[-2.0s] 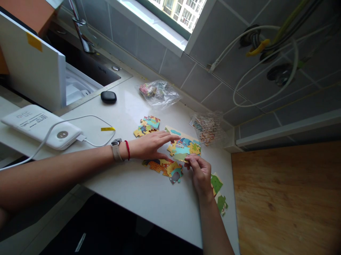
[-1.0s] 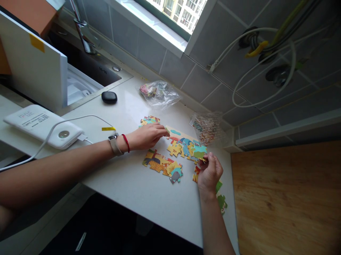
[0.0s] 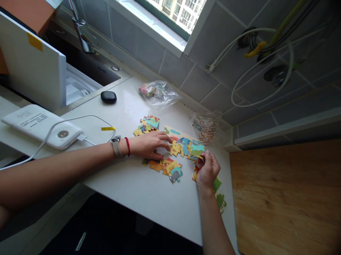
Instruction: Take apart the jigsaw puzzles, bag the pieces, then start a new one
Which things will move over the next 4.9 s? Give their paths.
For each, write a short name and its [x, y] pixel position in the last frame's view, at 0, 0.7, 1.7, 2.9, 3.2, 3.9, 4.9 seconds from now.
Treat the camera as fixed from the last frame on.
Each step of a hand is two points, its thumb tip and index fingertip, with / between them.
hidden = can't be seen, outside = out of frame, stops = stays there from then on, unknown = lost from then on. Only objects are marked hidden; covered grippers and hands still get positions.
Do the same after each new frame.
green and turquoise puzzle piece: [198, 150] [193, 150] [192, 151] [175, 139] [169, 143] [171, 153] [184, 146]
yellow, teal and grey puzzle piece: hidden hidden [151, 122] [158, 126] [165, 123] [172, 135] [177, 133]
leopard and hippo puzzle section: [164, 167] [164, 167] [164, 167] [164, 167] [161, 164] [160, 184] [160, 184]
turquoise and red puzzle piece: [152, 123] [156, 126] [166, 152] [165, 150] [165, 153] [154, 172] [154, 172]
left hand: [165, 157]/[170, 154] [159, 132]/[164, 125] [162, 158]/[175, 154] [164, 120]/[161, 120] [166, 119]/[157, 116] [169, 134]/[171, 134] [172, 138]/[172, 136]
right hand: [208, 151]/[202, 156] [203, 151]/[198, 156] [202, 150]/[196, 156] [174, 156]/[173, 144] [167, 161]/[165, 147] [181, 158]/[174, 160] [185, 152]/[186, 152]

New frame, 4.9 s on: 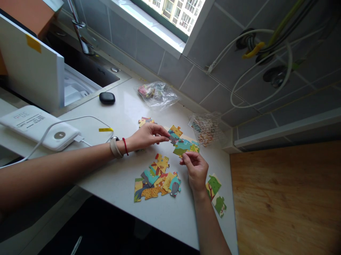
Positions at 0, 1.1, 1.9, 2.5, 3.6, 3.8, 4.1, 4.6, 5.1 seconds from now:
green and turquoise puzzle piece: [182, 147] [175, 152] [176, 152] [181, 150] stops
yellow, teal and grey puzzle piece: [175, 134] [176, 135] [175, 135] [174, 134] [173, 133] [173, 133] [173, 133] [172, 133] [167, 140]
left hand: [170, 140]/[170, 138] [170, 143]/[172, 142] [170, 143]/[171, 144] [169, 142]/[170, 142] [169, 141]/[169, 141] [169, 140]/[169, 141] [169, 140]/[169, 142] [168, 141]/[169, 142] [162, 147]/[164, 147]
right hand: [183, 154]/[185, 154] [177, 156]/[181, 157] [179, 156]/[182, 148] [185, 152]/[188, 148] [187, 152]/[190, 148] [187, 152]/[190, 148] [187, 152]/[190, 148] [188, 152]/[190, 148] [188, 152]/[189, 152]

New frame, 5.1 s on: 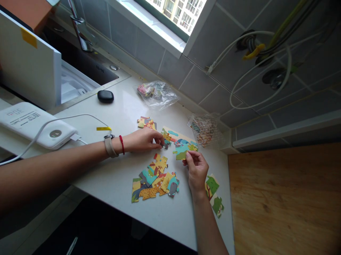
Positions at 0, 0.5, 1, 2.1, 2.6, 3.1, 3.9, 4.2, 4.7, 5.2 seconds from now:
green and turquoise puzzle piece: [182, 152] [182, 151] [182, 151] [181, 152] [185, 160] hidden hidden hidden hidden hidden
yellow, teal and grey puzzle piece: [166, 140] [162, 140] [159, 142] [159, 142] [159, 142] hidden hidden hidden hidden hidden
orange lion puzzle piece: [148, 124] [148, 124] [150, 126] [151, 124] [163, 140] [165, 153] [163, 149] [162, 149] [161, 147] [161, 147]
left hand: [161, 146]/[163, 147] [160, 145]/[161, 148] [151, 128]/[154, 117] [155, 117]/[155, 113] [163, 133]/[165, 126] [168, 149]/[170, 143] [167, 148]/[169, 143] [167, 148]/[169, 144] stops
right hand: [187, 152]/[188, 152] [187, 152]/[188, 152] [187, 152]/[187, 152] [188, 152]/[187, 152] [193, 152]/[192, 153] [176, 160]/[175, 157] [181, 156]/[183, 162] stops

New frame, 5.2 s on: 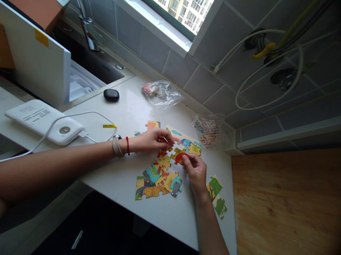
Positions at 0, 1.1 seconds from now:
orange lion puzzle piece: [165, 146] [171, 151]

